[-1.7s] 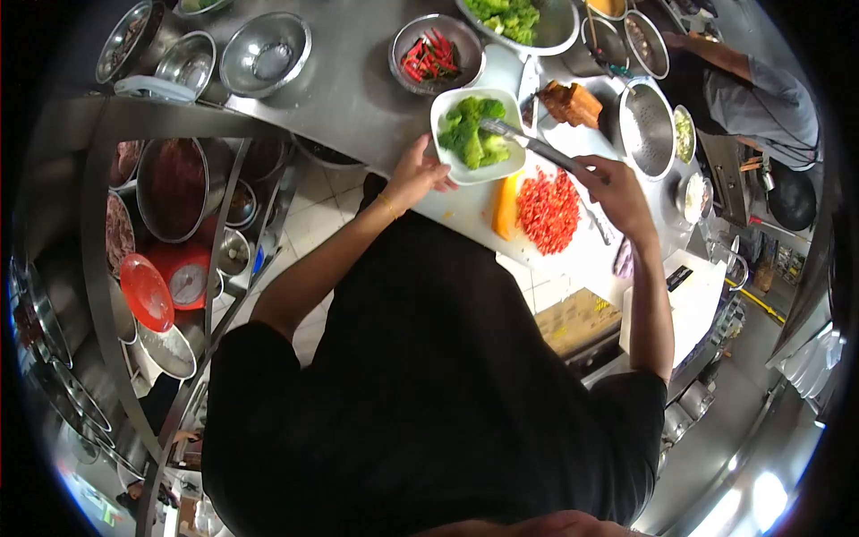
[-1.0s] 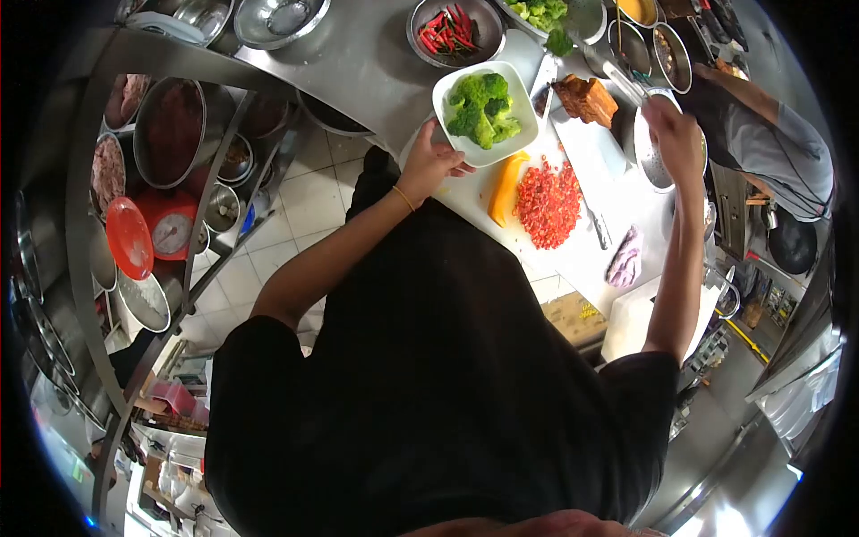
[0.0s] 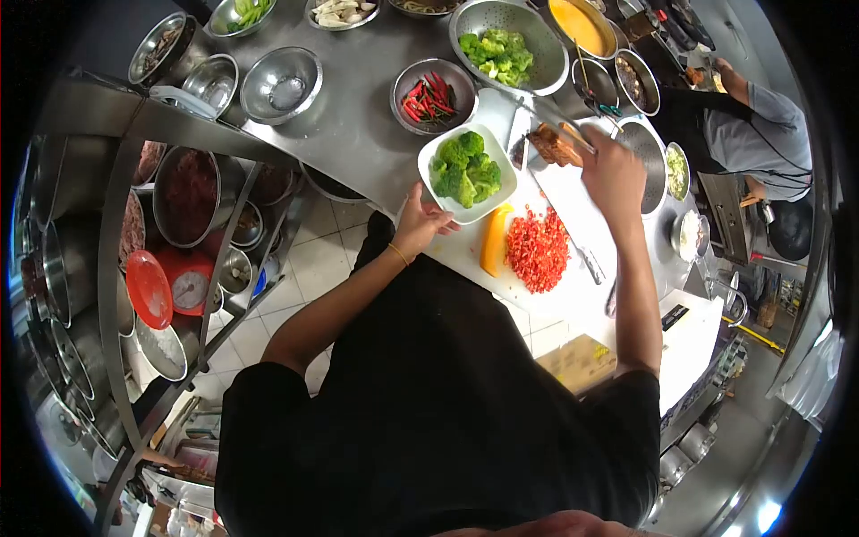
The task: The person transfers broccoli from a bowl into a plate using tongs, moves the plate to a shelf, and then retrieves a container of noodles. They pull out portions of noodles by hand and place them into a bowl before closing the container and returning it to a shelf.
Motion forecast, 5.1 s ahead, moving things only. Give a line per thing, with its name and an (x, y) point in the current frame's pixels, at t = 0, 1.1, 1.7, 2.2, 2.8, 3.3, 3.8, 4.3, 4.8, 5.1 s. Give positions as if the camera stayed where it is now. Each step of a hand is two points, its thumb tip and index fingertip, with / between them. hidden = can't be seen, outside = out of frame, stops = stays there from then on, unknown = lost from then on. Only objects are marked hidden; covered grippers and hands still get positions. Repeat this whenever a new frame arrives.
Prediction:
white square bowl: (467, 172) (464, 173) (467, 171) (468, 172) (468, 172) (468, 172) (470, 173) (440, 138) outside outside
metal tongs: (566, 132) (516, 183) (562, 146) (557, 82) (589, 84) (534, 49) (607, 62) (587, 75) (584, 102) (590, 169)
left hand: (450, 210)/(432, 178) (451, 211)/(437, 178) (452, 210)/(433, 175) (450, 211)/(433, 174) (454, 205)/(443, 174) (450, 207)/(440, 175) (452, 207)/(441, 172) (416, 179)/(410, 142) outside outside
right hand: (581, 145)/(586, 127) (542, 211)/(545, 193) (586, 169)/(590, 151) (595, 91)/(592, 90) (611, 107)/(616, 105) (563, 63)/(564, 64) (634, 88)/(637, 78) (605, 94)/(605, 88) (608, 140)/(611, 127) (610, 222)/(618, 208)

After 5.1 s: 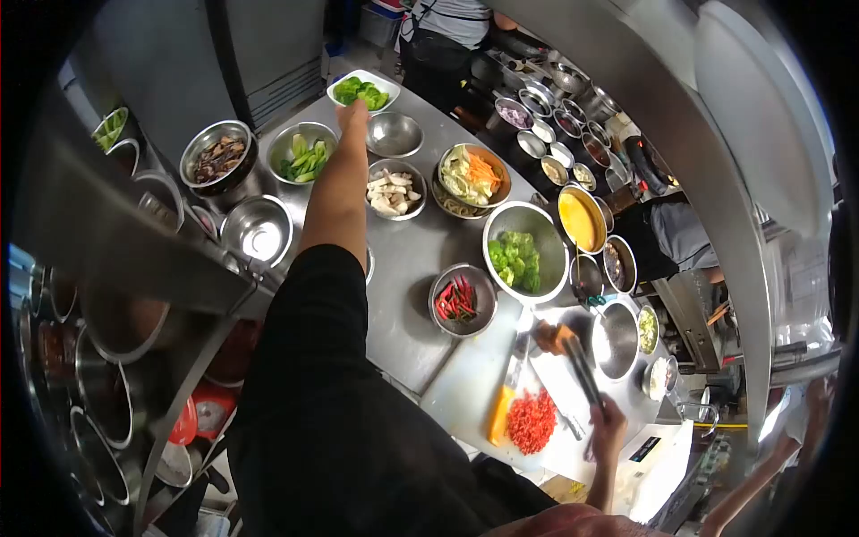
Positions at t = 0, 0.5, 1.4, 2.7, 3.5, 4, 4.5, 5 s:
white square bowl: (362, 93) (358, 104) (364, 104) (567, 491) (532, 465) (487, 227) (343, 99) (330, 114)
metal tongs: (582, 371) (555, 374) (567, 377) hidden hidden (543, 276) stops
left hand: (358, 97)/(348, 101) (357, 110)/(350, 111) (356, 114)/(345, 113) (538, 501)/(544, 438) (499, 473)/(498, 406) (445, 246)/(456, 223) (367, 107)/(340, 103) (339, 115)/(345, 118)
right hand: (594, 406)/(600, 393) (571, 412)/(578, 395) (574, 410)/(581, 396) (604, 446)/(607, 436) (600, 441)/(599, 438) (528, 474)/(523, 473) (445, 519)/(444, 517) (550, 462)/(550, 466)

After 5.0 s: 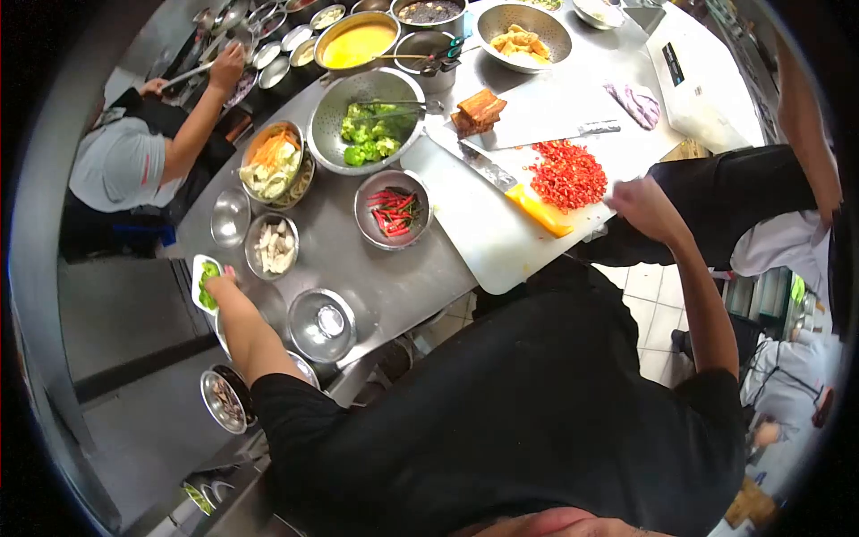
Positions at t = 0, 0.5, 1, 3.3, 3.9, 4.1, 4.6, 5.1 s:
white square bowl: hidden hidden hidden (597, 381) (483, 240) (481, 233) (413, 236) (394, 234)
metal tongs: (400, 107) (390, 121) (413, 111) (436, 64) (498, 167) (427, 96) (420, 82) (429, 99)
broccoli floret: hidden hidden hidden hidden (478, 221) (477, 214) (402, 218) (383, 218)
broccoli floret: hidden hidden hidden hidden hidden hidden (366, 104) (402, 215)
left hand: (208, 276)/(213, 268) (281, 230)/(272, 226) (376, 342)/(371, 337) outside (495, 284)/(475, 280) (491, 269)/(462, 263) (438, 264)/(399, 255) (419, 263)/(383, 251)
right hand: (613, 201)/(618, 202) (406, 110)/(404, 100) (433, 87)/(432, 83) (477, 57)/(464, 47) (522, 147)/(507, 137) (455, 92)/(446, 78) (457, 68)/(455, 70) (453, 94)/(451, 80)

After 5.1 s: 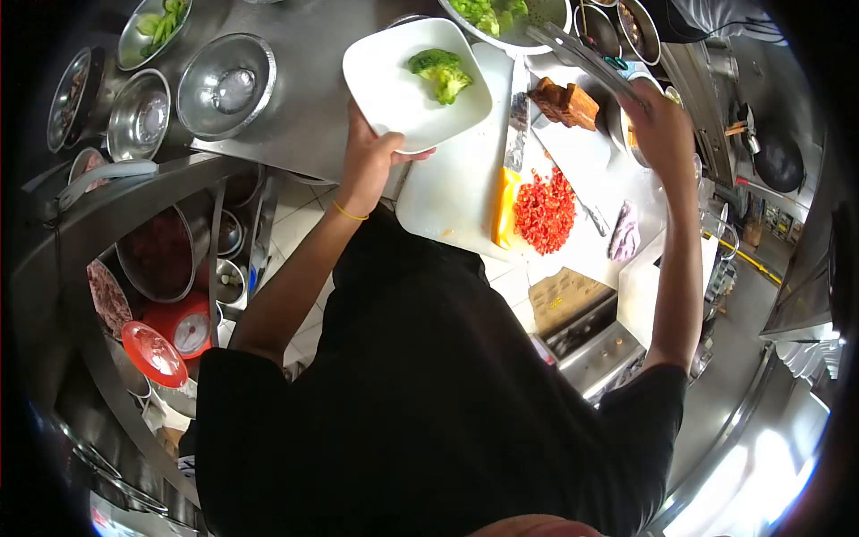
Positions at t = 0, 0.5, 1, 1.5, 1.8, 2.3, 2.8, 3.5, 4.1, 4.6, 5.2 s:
white square bowl: (417, 85) (420, 78) (450, 99) (437, 68) (457, 63) (403, 90) (452, 80) (396, 53) (424, 60) (400, 84) (455, 94)
metal tongs: (591, 63) (594, 64) (588, 7) (608, 18) (605, 18) (549, 30) (502, 77) (577, 9) (590, 18) outside (556, 88)
broccoli floret: (431, 62) (430, 59) (474, 89) (453, 55) (476, 53) (424, 72) (476, 71) (411, 33) hidden hidden hidden
broccoli floret: (450, 82) (449, 77) (481, 114) (468, 75) (486, 74) (437, 95) (487, 101) (425, 55) (437, 78) (422, 97) (486, 114)
broccoli floret: hidden (520, 29) (429, 78) (411, 53) (433, 44) (377, 69) (432, 57) (367, 33) (399, 37) (375, 63) (440, 62)
broccoli floret: hidden hidden hidden (547, 2) (518, 34) (511, 34) (423, 91) (371, 59) (402, 64) (380, 88) (431, 86)
left hand: (404, 135)/(382, 84) (401, 116)/(387, 78) (409, 128)/(415, 89) (407, 97)/(413, 75) (419, 90)/(429, 65) (367, 127)/(369, 86) (407, 107)/(424, 84) (375, 94)/(367, 58) (403, 111)/(393, 63) (369, 127)/(373, 89) (407, 120)/(424, 86)
right hand: (619, 93)/(624, 85) (637, 92)/(632, 71) (618, 26)/(617, 14) (650, 43)/(645, 35) (643, 39)/(642, 27) (590, 34)/(589, 26) (581, 98)/(571, 63) (619, 36)/(615, 30) (613, 33)/(618, 25) (609, 0)/outside (619, 123)/(615, 95)

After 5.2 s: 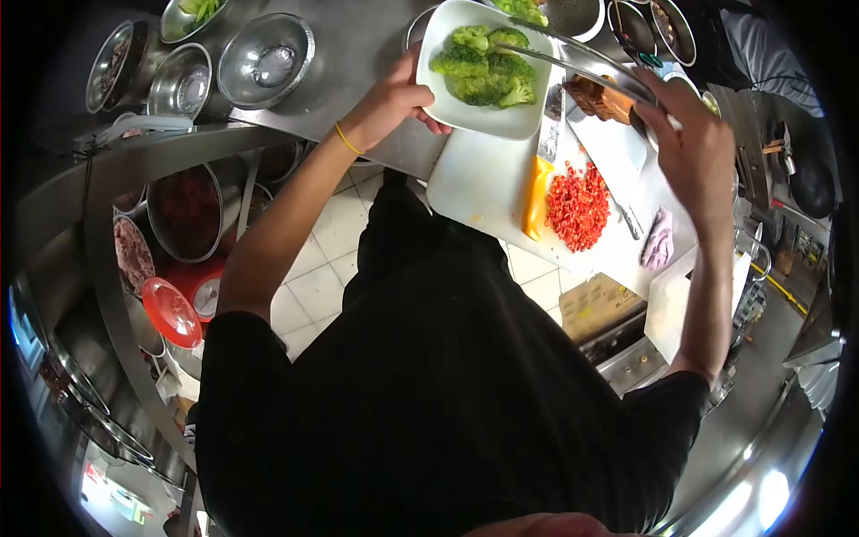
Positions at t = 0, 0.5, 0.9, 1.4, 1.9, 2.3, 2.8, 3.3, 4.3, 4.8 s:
white square bowl: (483, 70) (476, 83) (476, 74) (493, 81) (431, 63) (411, 79) (451, 57) (475, 57) (414, 68) (428, 55)
metal tongs: (580, 63) (548, 56) (549, 57) (550, 57) (588, 34) (567, 37) (578, 15) (599, 71) (588, 9) (606, 62)
broccoli floret: (514, 90) (504, 105) (495, 96) (521, 108) (464, 72) (443, 84) (485, 67) (513, 75) (448, 82) (465, 68)
broccoli floret: (468, 39) (454, 29) (454, 40) (472, 29) (405, 45) (385, 62) (427, 38) (453, 32) (379, 64) (392, 51)
broccoli floret: (460, 62) (443, 77) (447, 75) (463, 84) (406, 73) (388, 89) (426, 63) (446, 58) (388, 89) (401, 77)
broccoli floret: hidden hidden hidden hidden hidden hidden hidden (523, 26) (426, 41) (442, 29)
left hand: (435, 91)/(454, 63) (422, 105)/(446, 67) (434, 102)/(447, 53) (443, 104)/(460, 64) (394, 103)/(402, 60) (375, 123)/(376, 76) (413, 90)/(419, 51) (421, 88)/(435, 44) (375, 112)/(381, 69) (386, 99)/(400, 68)
right hand: (644, 99)/(638, 70) (616, 98)/(608, 84) (632, 97)/(616, 61) (614, 109)/(608, 85) (625, 62)/(626, 51) (599, 40)/(601, 41) (618, 34)/(621, 35) (664, 108)/(657, 93) (628, 30)/(626, 18) (644, 98)/(646, 77)

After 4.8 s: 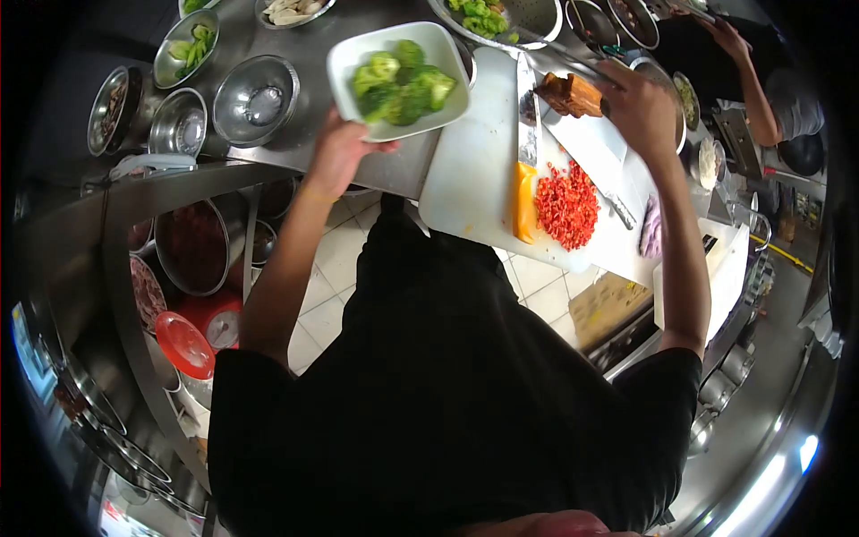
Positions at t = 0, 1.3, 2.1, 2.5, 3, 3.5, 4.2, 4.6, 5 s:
white square bowl: (399, 81) (323, 117) (370, 108) (381, 115) (321, 132) (353, 124) (344, 132) stops
metal tongs: (564, 59) (550, 77) (518, 94) (544, 93) (542, 112) (562, 113) (538, 92) (560, 92) (547, 99)
broccoli floret: (434, 87) (363, 112) (405, 116) (418, 123) (359, 132) (389, 126) (380, 133) stops
broccoli floret: (366, 81) (290, 122) (339, 106) (349, 111) (291, 138) (321, 126) (312, 135) stops
broccoli floret: (378, 103) (305, 143) (350, 130) (359, 135) (306, 157) (333, 146) (325, 156) stops
broccoli floret: (408, 55) (328, 82) (378, 80) (393, 86) (326, 104) (360, 95) (350, 101) stops
broccoli floret: hidden (484, 38) (447, 56) (472, 49) (496, 79) (490, 92) stops
left hand: (366, 125)/(376, 95) (298, 171)/(296, 126) (339, 155)/(337, 105) (347, 160)/(353, 117) (302, 178)/(303, 145) (323, 171)/(326, 133) (319, 179)/(320, 143) (316, 175)/(318, 139) (316, 177)/(319, 135)
right hand: (604, 85)/(603, 66) (601, 110)/(583, 100) (584, 132)/(577, 106) (618, 137)/(597, 111) (583, 142)/(578, 121) (596, 141)/(595, 121) (575, 104)/(572, 102) (595, 107)/(594, 99) (588, 122)/(588, 110)

